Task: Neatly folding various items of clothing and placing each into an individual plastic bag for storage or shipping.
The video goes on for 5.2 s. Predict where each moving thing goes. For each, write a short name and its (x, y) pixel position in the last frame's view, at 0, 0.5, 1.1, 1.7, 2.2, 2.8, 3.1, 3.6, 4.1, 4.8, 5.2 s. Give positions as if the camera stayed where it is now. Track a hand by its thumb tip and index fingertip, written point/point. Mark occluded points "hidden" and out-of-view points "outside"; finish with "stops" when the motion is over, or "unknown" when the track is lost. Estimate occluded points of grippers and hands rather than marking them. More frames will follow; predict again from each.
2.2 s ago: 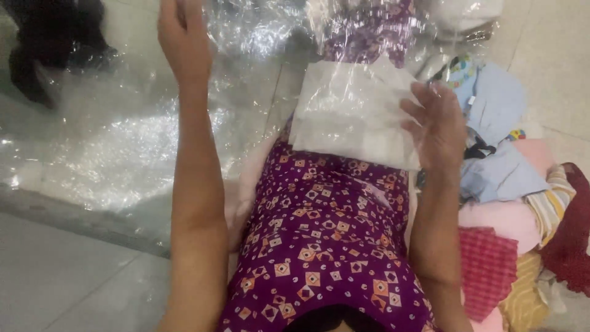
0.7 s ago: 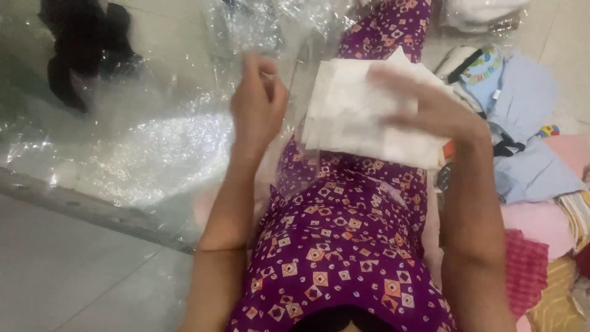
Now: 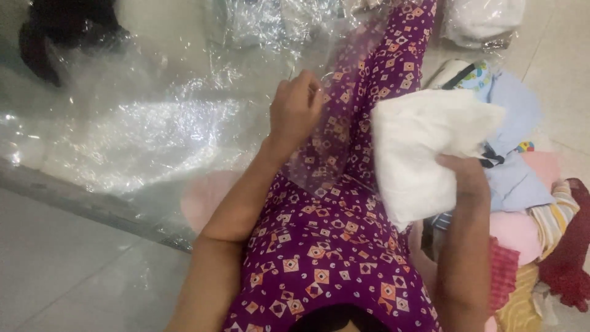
folded white garment: (426, 148) (421, 152) (427, 156) (404, 160) (403, 108) (398, 113) (417, 93) (414, 78) (373, 62) (373, 61) (398, 67)
clear plastic bag: (327, 115) (345, 103) (345, 96) (384, 67) (405, 60) (420, 51) (423, 63) (423, 87) (387, 97) (383, 105) (384, 117)
left hand: (315, 91)/(316, 93) (360, 99)/(353, 111) (404, 88)/(410, 77) (401, 127)/(414, 115) (394, 134)/(380, 140) (355, 82)/(348, 84) (362, 116)/(355, 121) (392, 190)/(403, 191) (380, 212)/(386, 201) (359, 139)/(357, 143) (330, 115)/(314, 101)
right hand: (441, 164)/(441, 136) (457, 167)/(460, 115) (433, 160)/(446, 104) (427, 150)/(437, 114) (425, 131)/(423, 113) (422, 123)/(420, 112) (437, 118)/(430, 106) (429, 105)/(417, 88) (389, 115)/(392, 96) (497, 73)/(513, 65) (472, 148)/(475, 149)

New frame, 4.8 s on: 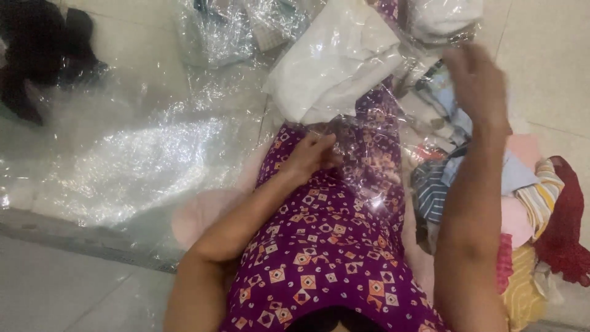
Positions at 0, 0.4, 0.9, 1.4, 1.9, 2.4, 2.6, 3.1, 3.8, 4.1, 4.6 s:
folded white garment: (334, 61) (356, 63) (347, 62) (357, 106) (353, 112) (352, 115) (352, 112) (356, 121) (354, 111) (353, 115) (388, 4)
clear plastic bag: (350, 101) (352, 112) (344, 110) (357, 109) (353, 113) (352, 116) (352, 114) (356, 123) (354, 111) (353, 115) (388, 6)
left hand: (332, 137)/(332, 141) (298, 118)/(284, 106) (294, 147)/(303, 128) (280, 115)/(288, 130) (282, 128)/(288, 144) (351, 118)/(344, 84) (339, 106)/(333, 77) (313, 102)/(290, 89) (291, 132)/(296, 129) (293, 122)/(285, 112) (293, 12)/outside
right hand: (449, 56)/(465, 46) (440, 131)/(444, 132) (390, 153)/(382, 136) (409, 141)/(405, 150) (344, 120)/(345, 89) (346, 121)/(345, 93) (357, 111)/(359, 84) (391, 102)/(437, 84) (409, 147)/(401, 138) (416, 140)/(425, 115) (458, 63)/(471, 29)

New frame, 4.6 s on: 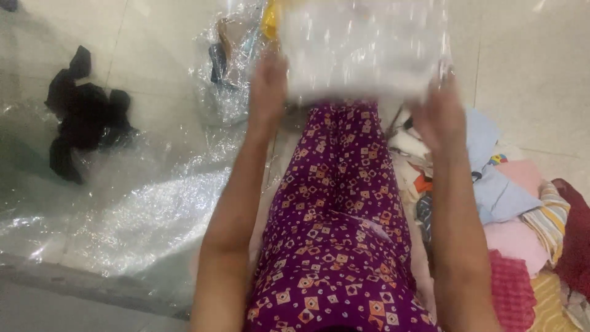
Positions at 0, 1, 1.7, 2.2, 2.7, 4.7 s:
light blue baby pants: (479, 136) (474, 118) (387, 140) (352, 142) (344, 142) (360, 77)
left hand: (282, 62)/(274, 52) (345, 161)/(352, 154) (376, 155)/(380, 140) (273, 131)/(275, 134) (288, 145)/(280, 134) unknown
right hand: (430, 89)/(438, 61) (449, 135)/(461, 122) (390, 152)/(395, 134) (431, 134)/(425, 119) (400, 140)/(414, 122) (476, 87)/(483, 79)

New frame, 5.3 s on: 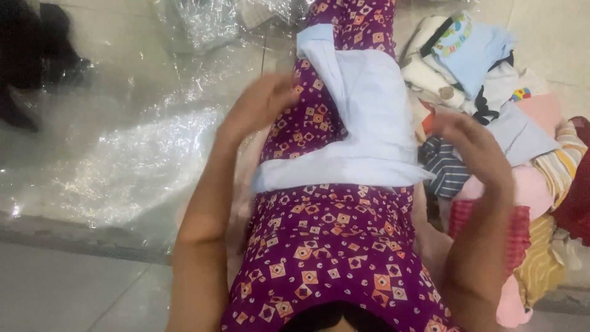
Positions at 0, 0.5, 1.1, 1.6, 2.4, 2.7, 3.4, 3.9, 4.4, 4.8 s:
light blue baby pants: (369, 124) (384, 108) (367, 100) (365, 82) (354, 102) (354, 85) (359, 84) (377, 85) (383, 87) (377, 107)
left hand: (297, 98)/(297, 80) (289, 41)/(284, 30) (290, 58)/(293, 66) (283, 127)/(281, 116) (261, 122)/(262, 113) (288, 21)/(267, 3) (269, 67)/(268, 55) (345, 63)/(333, 15) (350, 83)/(335, 49) (359, 91)/(348, 53)
right hand: (444, 132)/(437, 117) (452, 63)/(451, 60) (420, 73)/(412, 71) (423, 111)/(428, 85) (455, 139)/(457, 134) (439, 100)/(435, 96) (443, 81)/(448, 67) (441, 79)/(436, 55) (421, 94)/(431, 61) (412, 94)/(426, 61)

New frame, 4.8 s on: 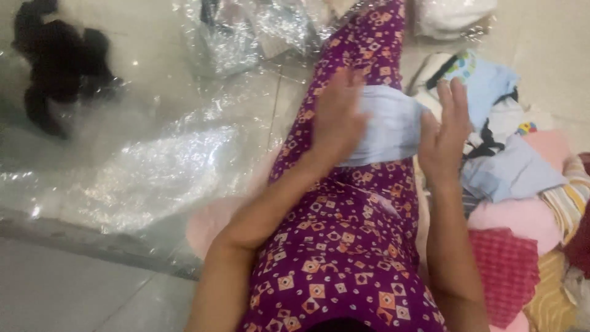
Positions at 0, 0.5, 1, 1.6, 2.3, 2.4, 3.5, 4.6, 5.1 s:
light blue baby pants: (387, 124) (363, 117) (382, 131) stops
clear plastic bag: hidden hidden (156, 155) (188, 156) (233, 173) (253, 178) (392, 150) (396, 100) (381, 106)
left hand: (370, 109)/(362, 73) (299, 129)/(298, 110) (206, 156)/(197, 153) (236, 157)/(232, 150) (297, 151)/(292, 162) (320, 165)/(316, 168) (257, 110)/(271, 83) (306, 95)/(320, 98) (327, 135)/(339, 118)
right hand: (422, 114)/(436, 84) (368, 130)/(381, 105) (357, 136)/(370, 110) (377, 148)/(387, 120) (334, 204)/(342, 124) (328, 188)/(348, 130) (517, 129)/(513, 125) unknown

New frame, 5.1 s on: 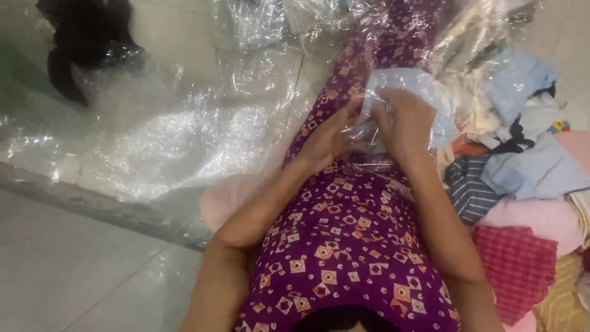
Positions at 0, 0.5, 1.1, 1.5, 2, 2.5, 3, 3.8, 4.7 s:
light blue baby pants: (406, 106) (406, 106) (404, 111) (465, 91) (419, 152) (409, 131) (433, 133) (376, 142) (396, 40)
clear plastic bag: (410, 83) (382, 80) (236, 113) (347, 81) (352, 99) (366, 84) (359, 82) (362, 85) (384, 102)
left hand: (350, 107)/(363, 94) (354, 136)/(362, 106) (197, 116)/(192, 87) (324, 67)/(313, 31) (375, 86)/(359, 54) (440, 118)/(457, 88) (406, 103)/(427, 78) (435, 108)/(425, 122) (308, 112)/(298, 84)
right hand: (375, 108)/(385, 90) (371, 123)/(366, 123) (389, 155)/(394, 101) (476, 112)/(485, 106) (438, 146)/(429, 135) (426, 127)/(421, 116) (449, 134)/(439, 123) (404, 138)/(402, 125) (503, 191)/(498, 177)

